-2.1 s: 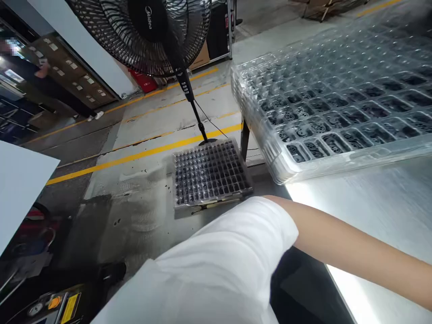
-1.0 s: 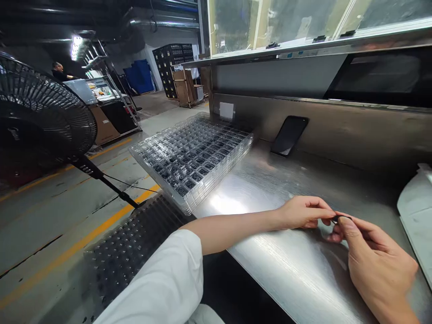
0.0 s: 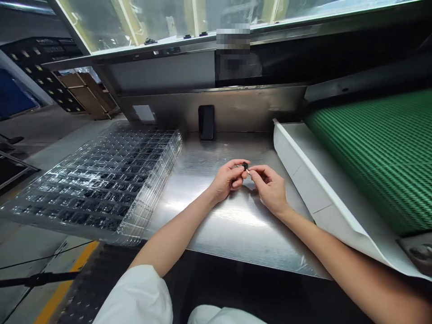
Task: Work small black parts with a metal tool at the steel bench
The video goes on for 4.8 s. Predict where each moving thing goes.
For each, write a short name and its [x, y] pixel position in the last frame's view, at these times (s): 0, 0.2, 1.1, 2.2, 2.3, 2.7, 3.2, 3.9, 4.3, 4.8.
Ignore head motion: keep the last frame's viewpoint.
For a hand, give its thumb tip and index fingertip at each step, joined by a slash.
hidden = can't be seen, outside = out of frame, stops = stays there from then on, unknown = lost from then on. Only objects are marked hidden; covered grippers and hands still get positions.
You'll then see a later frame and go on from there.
slim metal utility knife: [248, 171] [250, 170] [249, 164] [249, 170] [248, 170] [248, 169] [249, 169] [261, 174] [267, 174] [245, 188]
small black plastic part: [246, 166] [229, 156] [238, 162] [245, 165] [244, 164] [244, 165] [244, 164] [249, 170] [239, 166] [228, 165]
left hand: [248, 167]/[247, 162] [233, 156]/[232, 153] [241, 163]/[240, 158] [247, 166]/[246, 161] [247, 165]/[245, 161] [248, 165]/[246, 161] [248, 165]/[246, 162] [255, 172]/[252, 170] [241, 165]/[239, 164] [227, 163]/[225, 162]
right hand: [251, 169]/[249, 171] [249, 173]/[246, 166] [253, 168]/[251, 169] [251, 171]/[247, 175] [251, 171]/[247, 175] [251, 171]/[247, 175] [251, 172]/[247, 175] [252, 170]/[254, 181] [257, 169]/[255, 170] [243, 184]/[233, 174]

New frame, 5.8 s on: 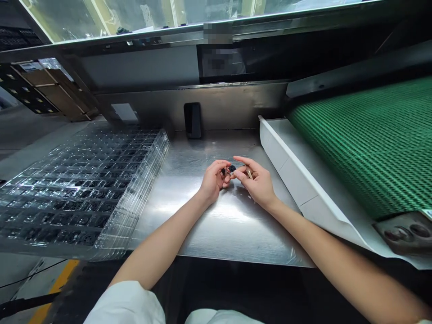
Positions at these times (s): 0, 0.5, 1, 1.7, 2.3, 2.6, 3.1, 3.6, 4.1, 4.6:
slim metal utility knife: [248, 173] [248, 174] [247, 172] [236, 170] [235, 169] [235, 170] [248, 170] [248, 173] [241, 176] [236, 182]
left hand: [229, 165]/[228, 164] [237, 160]/[233, 169] [240, 163]/[237, 172] [233, 161]/[233, 162] [234, 160]/[234, 163] [233, 161]/[233, 163] [234, 163]/[235, 165] [228, 155]/[226, 169] [232, 162]/[229, 173] [106, 152]/[115, 156]
right hand: [235, 171]/[233, 158] [235, 172]/[231, 162] [235, 169]/[232, 164] [238, 169]/[234, 178] [237, 171]/[242, 181] [237, 171]/[242, 182] [238, 168]/[243, 177] [238, 172]/[236, 170] [236, 177]/[234, 173] [229, 183]/[230, 182]

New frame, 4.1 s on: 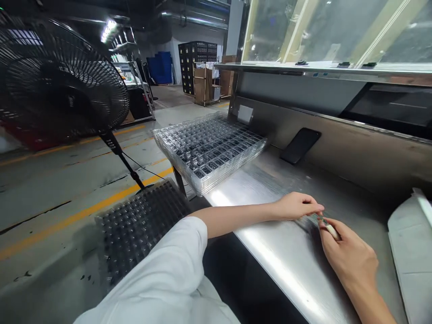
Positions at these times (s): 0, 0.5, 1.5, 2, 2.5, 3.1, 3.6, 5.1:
slim metal utility knife: [331, 229] [317, 229] [313, 220] [314, 218] [328, 225] [356, 254] stops
left hand: [335, 207]/[320, 215] [235, 135]/[236, 140] [265, 128]/[271, 128] [343, 207]/[337, 206] [350, 218]/[346, 219] [355, 231]/[349, 232] [356, 231]/[349, 235] [355, 227]/[353, 235]
right hand: [323, 225]/[320, 220] [307, 223]/[307, 224] [309, 222]/[307, 217] [316, 221]/[316, 222] [333, 226]/[327, 220] unknown

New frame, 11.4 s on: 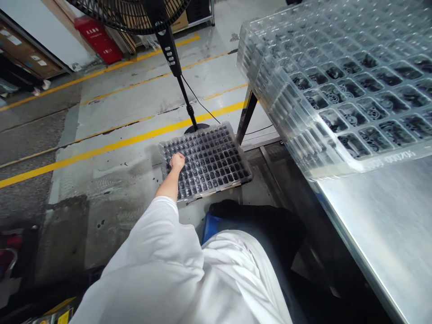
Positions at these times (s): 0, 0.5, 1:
left hand: [185, 157]/[182, 157] [182, 144]/[184, 140] unknown

